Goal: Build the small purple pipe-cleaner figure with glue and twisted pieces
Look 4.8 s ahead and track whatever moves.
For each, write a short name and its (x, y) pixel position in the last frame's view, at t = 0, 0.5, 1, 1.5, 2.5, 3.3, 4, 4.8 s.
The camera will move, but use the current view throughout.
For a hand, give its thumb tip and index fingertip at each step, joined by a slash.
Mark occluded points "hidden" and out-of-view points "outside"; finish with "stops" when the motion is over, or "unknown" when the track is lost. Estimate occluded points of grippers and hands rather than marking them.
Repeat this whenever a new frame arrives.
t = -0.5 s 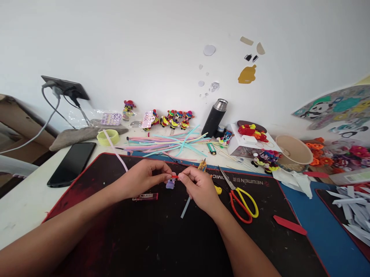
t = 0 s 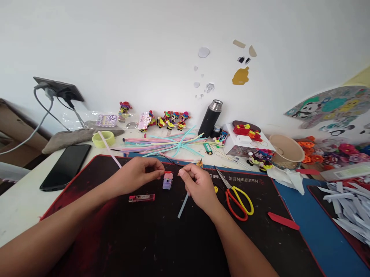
small red ribbon piece: (168, 172) (167, 163) (165, 163) (164, 163) (168, 164) (169, 164) (169, 165) (171, 168)
red lighter: (142, 198) (142, 198) (142, 198) (135, 201) (174, 187) (181, 179) (176, 177) (175, 178)
left hand: (166, 172)/(162, 177) (164, 163)/(158, 169) (162, 163)/(157, 169) (160, 163)/(157, 168) (167, 164)/(164, 169) (167, 163)/(164, 169) (167, 165)/(164, 171) (169, 168)/(165, 174)
right hand: (180, 169)/(180, 178) (197, 173)/(197, 182) (169, 212)/(167, 210) (135, 205)/(142, 197) (166, 175)/(166, 178) (180, 165)/(169, 179) (173, 171)/(173, 179) (164, 178)/(174, 188)

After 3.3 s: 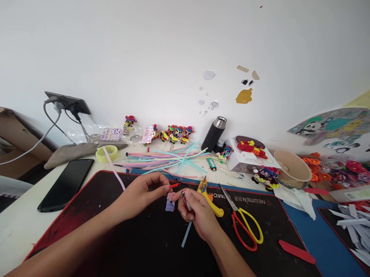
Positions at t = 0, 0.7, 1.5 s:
right hand: (185, 188)/(174, 201) (179, 195)/(178, 202) (169, 202)/(178, 213)

